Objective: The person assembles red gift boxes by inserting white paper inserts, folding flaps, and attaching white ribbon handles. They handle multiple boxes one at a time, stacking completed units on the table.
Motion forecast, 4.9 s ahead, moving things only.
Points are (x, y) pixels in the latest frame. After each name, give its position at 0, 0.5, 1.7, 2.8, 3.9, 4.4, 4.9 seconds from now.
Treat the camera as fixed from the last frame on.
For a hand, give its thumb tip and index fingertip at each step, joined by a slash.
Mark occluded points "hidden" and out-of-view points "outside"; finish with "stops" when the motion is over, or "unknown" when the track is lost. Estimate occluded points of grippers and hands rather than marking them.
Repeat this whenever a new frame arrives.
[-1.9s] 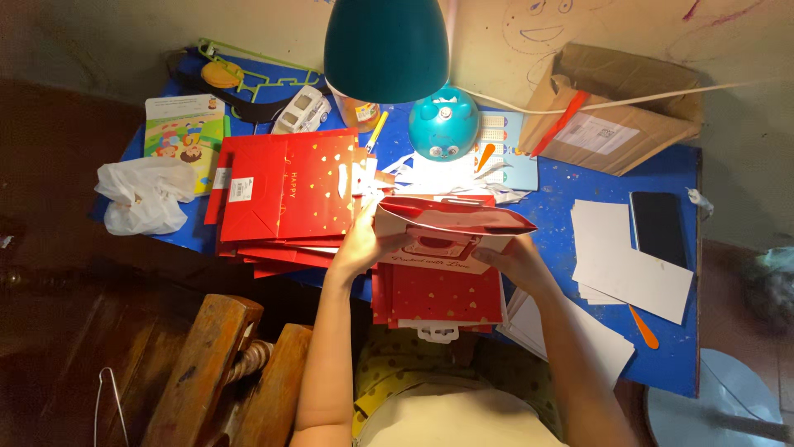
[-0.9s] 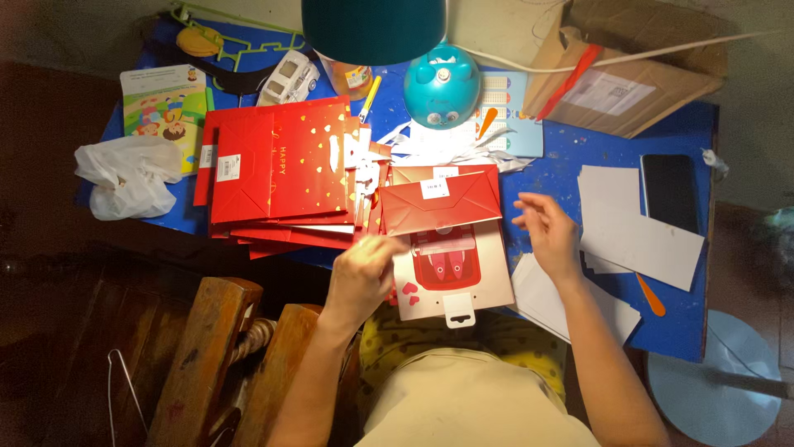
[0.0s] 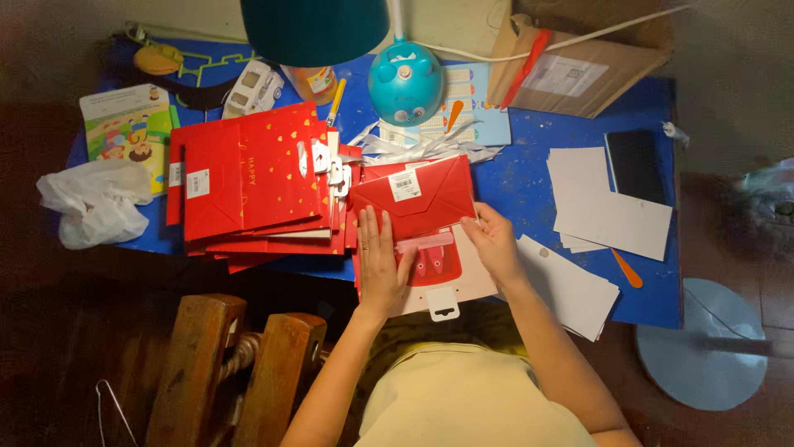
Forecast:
pink and red Packed with Love gift bag: (422, 233) (433, 223) (454, 220) (598, 203) (443, 221) (444, 225) (423, 227)
stack of red gift bags: (378, 174) (378, 174) (378, 174) (378, 174) (378, 174) (378, 174) (457, 200)
left hand: (420, 240)/(385, 197) (408, 205)/(406, 197) (419, 209)/(407, 183) (553, 171)/(547, 155) (407, 200)/(400, 184) (409, 208)/(402, 192) (385, 230)/(352, 201)
right hand: (453, 205)/(444, 189) (488, 196)/(502, 168) (473, 229)/(465, 204) (614, 142)/(672, 116) (412, 258)/(422, 216) (429, 245)/(447, 211) (463, 242)/(485, 197)

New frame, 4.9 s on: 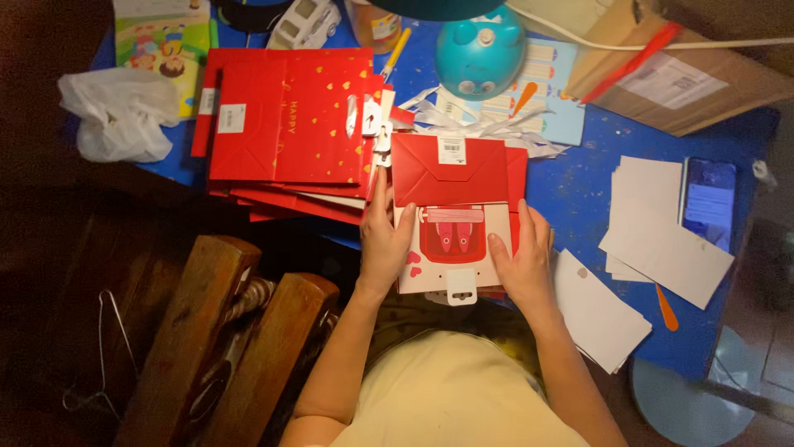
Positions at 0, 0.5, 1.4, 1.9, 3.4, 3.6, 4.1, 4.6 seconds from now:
pink and red Packed with Love gift bag: (453, 211) (471, 214) (492, 223) (487, 238) (501, 263) (500, 260) (520, 252) (456, 268)
stack of red gift bags: (514, 205) (466, 219) (491, 225) (473, 218) (499, 225) (496, 234) (514, 227) (451, 273)
left hand: (412, 206)/(385, 167) (434, 259)/(409, 219) (451, 262)/(422, 216) (479, 253)/(417, 163) (485, 274)/(472, 188) (488, 255)/(481, 183) (488, 248)/(464, 218) (459, 238)/(438, 208)
right hand: (490, 235)/(526, 194) (526, 215)/(537, 192) (520, 229)/(540, 182) (544, 246)/(526, 202) (488, 271)/(532, 186) (487, 272)/(518, 187) (574, 249)/(567, 231) (463, 221)/(472, 226)

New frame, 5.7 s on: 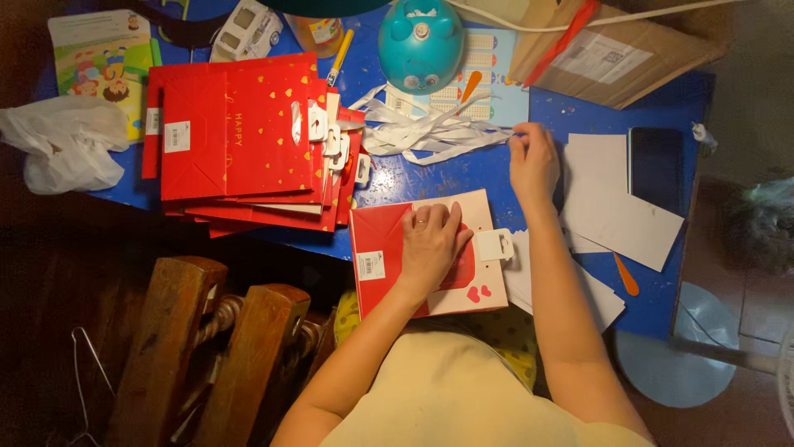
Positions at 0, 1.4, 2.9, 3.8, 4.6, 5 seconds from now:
white ribbon handle: (478, 142) (676, 308) (483, 282) (477, 272) (452, 252) (457, 255)
left hand: (474, 229)/(458, 198) (491, 259)/(466, 214) (466, 286)/(465, 266) (457, 266)/(459, 261) (397, 220)/(409, 217) (429, 210)/(446, 215)
right hand: (507, 119)/(512, 110) (718, 312)/(730, 296) (480, 280)/(486, 273) (488, 262)/(492, 249) (487, 253)/(482, 244) (487, 260)/(483, 264)

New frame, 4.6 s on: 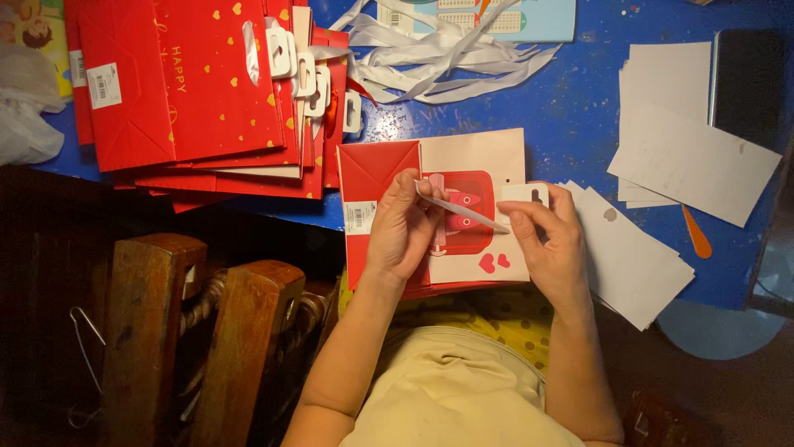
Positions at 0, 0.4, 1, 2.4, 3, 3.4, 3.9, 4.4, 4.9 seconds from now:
white ribbon handle: (469, 212) (475, 216) (478, 230) (490, 203) (511, 190) (507, 196) (501, 207) (495, 221) (491, 216)
left hand: (402, 177)/(417, 173) (439, 164)/(461, 168) (483, 184)/(482, 182) (487, 168)/(492, 149) (495, 183)/(501, 165) (498, 184)/(503, 164) (514, 199)/(525, 161) (483, 217)/(475, 154) (496, 252)/(482, 175)
right hand: (511, 212)/(505, 200) (511, 220)/(506, 224) (520, 170)/(511, 158) (544, 162)/(543, 157) (588, 166)/(583, 157) (557, 197)/(556, 189) (505, 251)/(527, 182) (577, 250)/(538, 220) (510, 233)/(502, 195)

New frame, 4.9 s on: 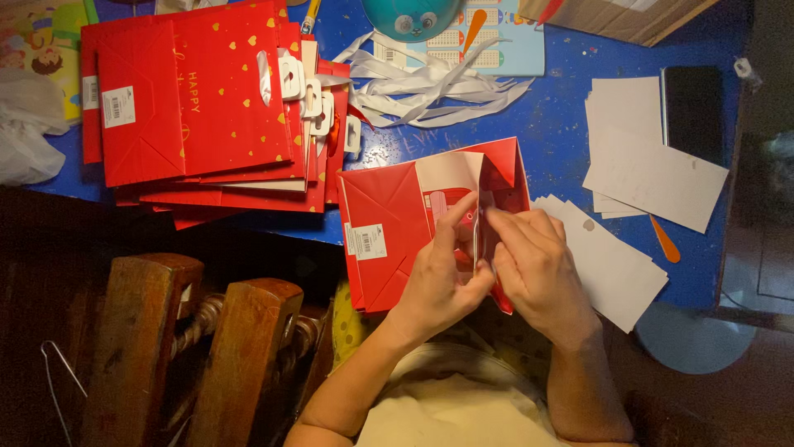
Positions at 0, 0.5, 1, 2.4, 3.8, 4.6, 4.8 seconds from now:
pink and red Packed with Love gift bag: (432, 226) (428, 235) (433, 243) (423, 205) stops
white ribbon handle: (481, 230) (487, 229) (495, 259) hidden hidden hidden hidden
white ribbon handle: hidden hidden hidden (441, 117) (565, 121) (542, 183) (541, 186)
left hand: (487, 265)/(471, 191) (476, 271)/(466, 206) (502, 296)/(490, 227) (502, 254)/(490, 203) (466, 229)/(463, 223) (457, 247)/(457, 220) (451, 254)/(460, 228)
right hand: (500, 245)/(490, 210) (508, 247)/(500, 227) (516, 230)/(510, 218) (454, 127)/(454, 121) (548, 162)/(555, 160) (477, 256)/(481, 250) (480, 259)/(484, 252)

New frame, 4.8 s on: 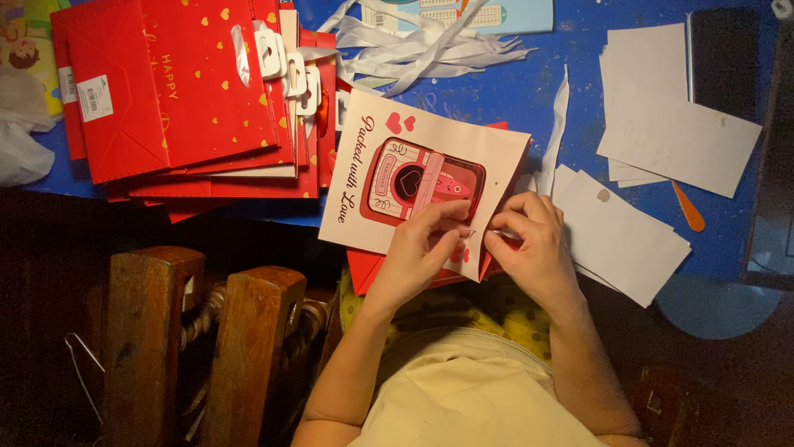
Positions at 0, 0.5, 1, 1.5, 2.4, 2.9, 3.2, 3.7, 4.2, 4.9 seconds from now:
white ribbon handle: (551, 155) (545, 175) (440, 209) (449, 224) (473, 218) (444, 210) (444, 211) (451, 211) (448, 212) (470, 225)
left hand: (458, 232)/(465, 204) (446, 221)/(449, 220) (365, 185)/(368, 185) (434, 160)/(442, 149) (484, 194)/(479, 187) (466, 210)/(459, 154) (452, 200)/(449, 165) (444, 190)/(454, 163) (441, 196)/(447, 167) (472, 248)/(475, 181)
right hand: (487, 236)/(492, 228) (483, 226)/(494, 217) (493, 226)/(531, 173) (505, 233)/(485, 223) (503, 199)/(504, 184) (498, 194)/(502, 189) (501, 191)/(503, 185) (505, 190)/(506, 184) (501, 191)/(503, 184) (498, 192)/(501, 186)

